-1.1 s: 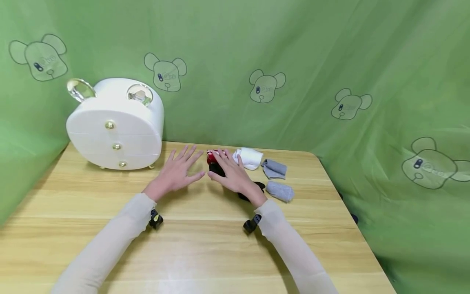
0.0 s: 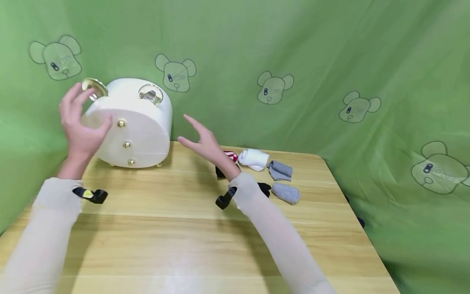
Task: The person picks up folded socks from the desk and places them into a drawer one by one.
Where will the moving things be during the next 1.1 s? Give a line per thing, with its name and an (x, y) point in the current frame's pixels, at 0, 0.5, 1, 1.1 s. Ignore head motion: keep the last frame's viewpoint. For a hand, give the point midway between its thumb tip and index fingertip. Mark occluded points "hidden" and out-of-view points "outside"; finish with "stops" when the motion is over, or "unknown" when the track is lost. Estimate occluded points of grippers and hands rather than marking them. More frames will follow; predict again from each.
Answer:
left hand: (117, 101) (98, 115) (103, 120) (103, 120)
right hand: (194, 126) (176, 124) (172, 123) (172, 123)

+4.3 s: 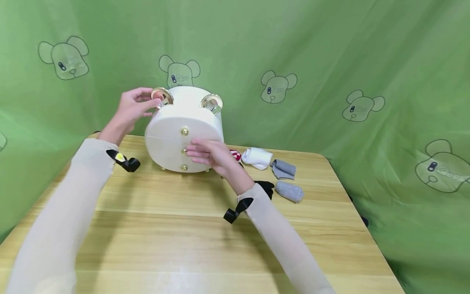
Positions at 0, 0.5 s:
right hand: (204, 141) (197, 132)

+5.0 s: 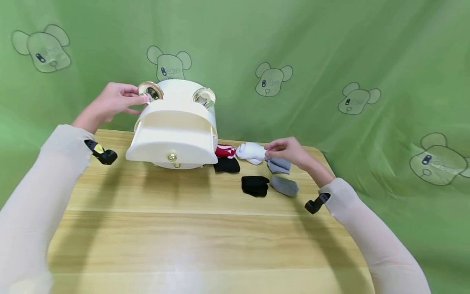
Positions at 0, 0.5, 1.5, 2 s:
light gray folded sock: (284, 185) (284, 185) (284, 183) (283, 165)
right hand: (277, 152) (290, 177) (291, 180) (293, 162)

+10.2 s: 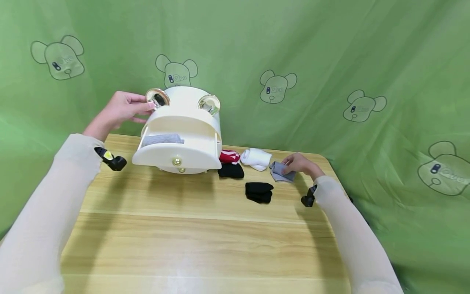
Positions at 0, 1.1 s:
darker gray folded sock: (283, 171) (290, 157)
right hand: (292, 169) (298, 152)

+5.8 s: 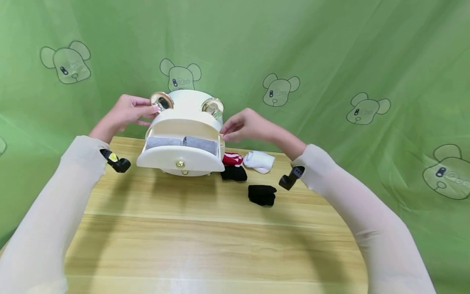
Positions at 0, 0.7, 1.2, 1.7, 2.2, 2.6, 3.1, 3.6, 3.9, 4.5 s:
white arched drawer with gold knob: (181, 153) (181, 153) (180, 153) (180, 152) (181, 149) (183, 143) (184, 137) stops
right hand: (235, 138) (217, 174) (194, 169) (193, 163) (191, 158) (195, 149) (196, 140) (196, 138) (195, 137) (199, 146)

